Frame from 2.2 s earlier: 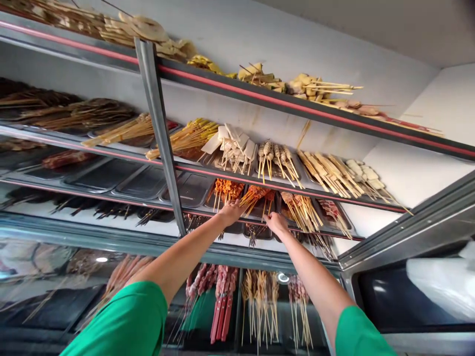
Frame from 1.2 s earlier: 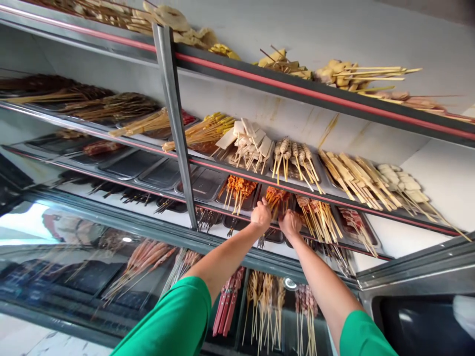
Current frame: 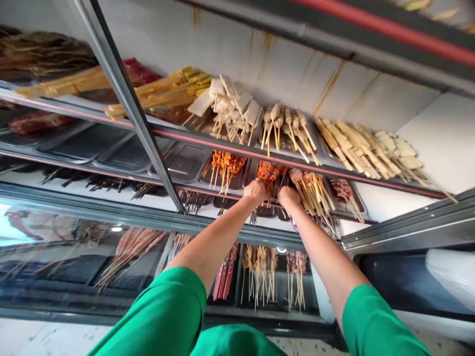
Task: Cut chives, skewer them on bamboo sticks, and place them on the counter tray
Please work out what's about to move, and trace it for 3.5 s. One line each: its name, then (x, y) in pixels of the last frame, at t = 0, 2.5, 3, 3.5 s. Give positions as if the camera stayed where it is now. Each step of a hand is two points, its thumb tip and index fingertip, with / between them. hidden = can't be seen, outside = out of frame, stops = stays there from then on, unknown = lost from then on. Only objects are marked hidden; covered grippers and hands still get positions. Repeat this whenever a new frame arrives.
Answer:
right hand: (278, 191)/(281, 195) (258, 167)/(267, 173) (272, 180)/(275, 178) (268, 184)/(271, 186)

